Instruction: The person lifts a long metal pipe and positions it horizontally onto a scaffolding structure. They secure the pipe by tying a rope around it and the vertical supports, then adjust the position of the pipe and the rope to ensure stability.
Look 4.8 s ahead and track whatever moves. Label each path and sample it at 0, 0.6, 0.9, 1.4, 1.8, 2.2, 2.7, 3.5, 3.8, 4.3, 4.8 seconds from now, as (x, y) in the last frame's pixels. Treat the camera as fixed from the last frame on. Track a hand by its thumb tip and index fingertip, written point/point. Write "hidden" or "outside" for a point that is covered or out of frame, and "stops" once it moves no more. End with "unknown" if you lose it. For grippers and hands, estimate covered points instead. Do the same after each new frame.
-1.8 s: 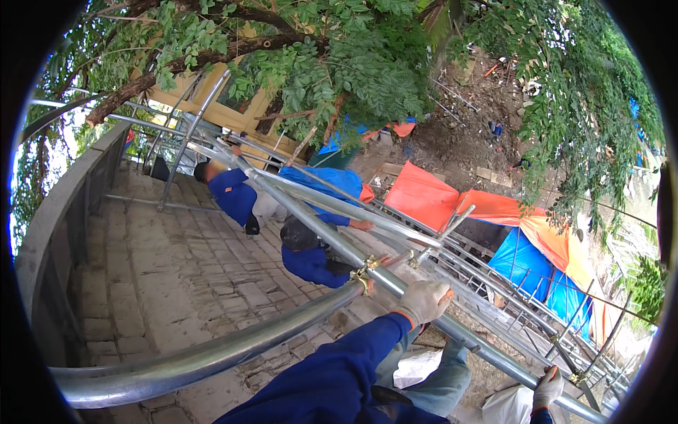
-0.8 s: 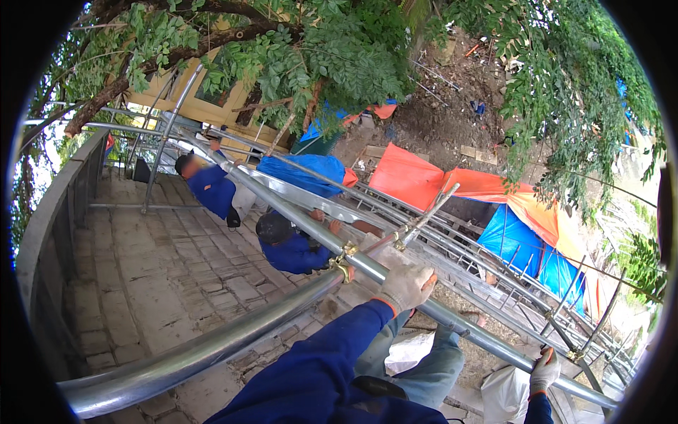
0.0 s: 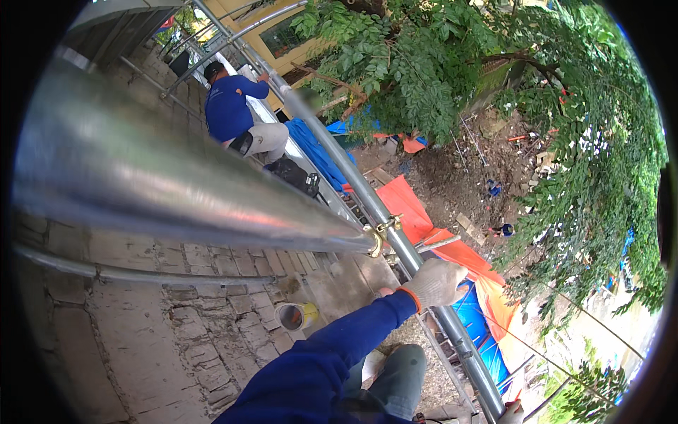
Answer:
thin white string: hidden (399, 361) (399, 361) (399, 361) (399, 361) (399, 361) (399, 361) (399, 361) (380, 337) (399, 316) (387, 332)
left hand: (462, 288)/(455, 282) (490, 284)/(487, 276) (488, 281)/(483, 271) (413, 295)/(408, 280) (418, 292)/(412, 278) (422, 307)/(421, 289) (412, 301)/(414, 277) (425, 310)/(432, 302) (378, 280)/(389, 272) (422, 298)/(425, 265) (393, 282)/(403, 270)
right hand: (503, 409)/(508, 407) (521, 359)/(525, 340) (490, 334)/(488, 314) (467, 332)/(472, 310) (453, 305)/(470, 279) (449, 312)/(465, 287) (428, 303)/(441, 279) (427, 307)/(442, 278) (424, 305)/(441, 277) (428, 300)/(442, 274) (432, 300)/(444, 272)

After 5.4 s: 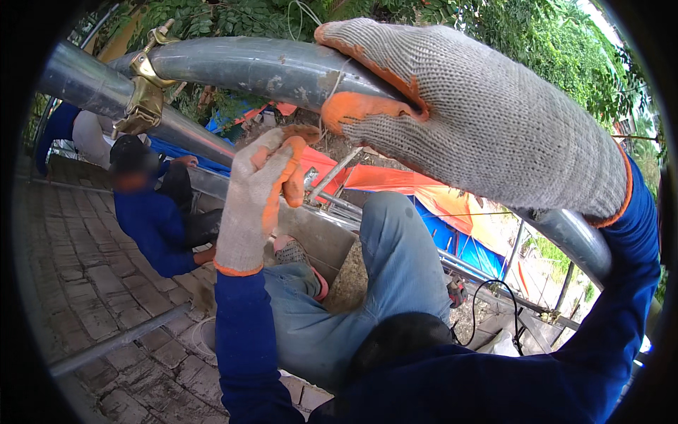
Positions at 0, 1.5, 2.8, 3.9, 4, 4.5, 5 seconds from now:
thin white string: (329, 98) (314, 106) (372, 101) (397, 117) (390, 116) (370, 107) (359, 100)
left hand: (306, 134)/(319, 129) (379, 182)/(378, 150) (419, 174)/(367, 96) (405, 160)/(395, 154) (401, 157)/(391, 153) (393, 156)/(381, 160) (376, 143)/(366, 125)
right hand: (351, 126)/(340, 45) (364, 64)/outside (369, 110)/(359, 30) (402, 59)/(396, 5) (405, 58)/(395, 5) (398, 68)/(396, 16) (416, 71)/(391, 24)

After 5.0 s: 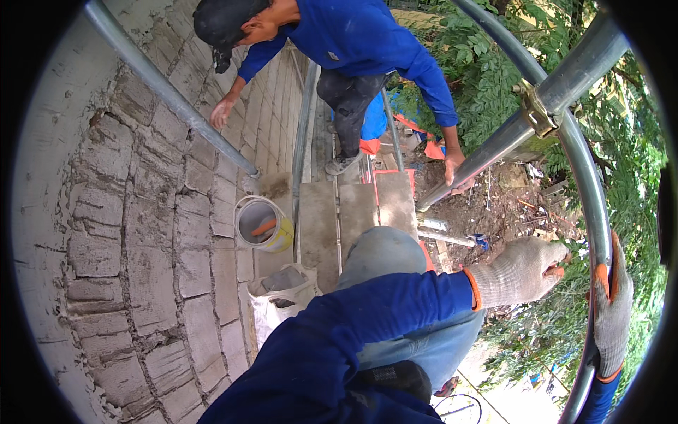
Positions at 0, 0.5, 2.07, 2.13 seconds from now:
thin white string: (581, 250) (580, 259) (586, 223) (591, 228)
left hand: (558, 271)/(561, 259) (553, 280)/(556, 265) (538, 254)/(547, 207) (543, 265)/(552, 214)

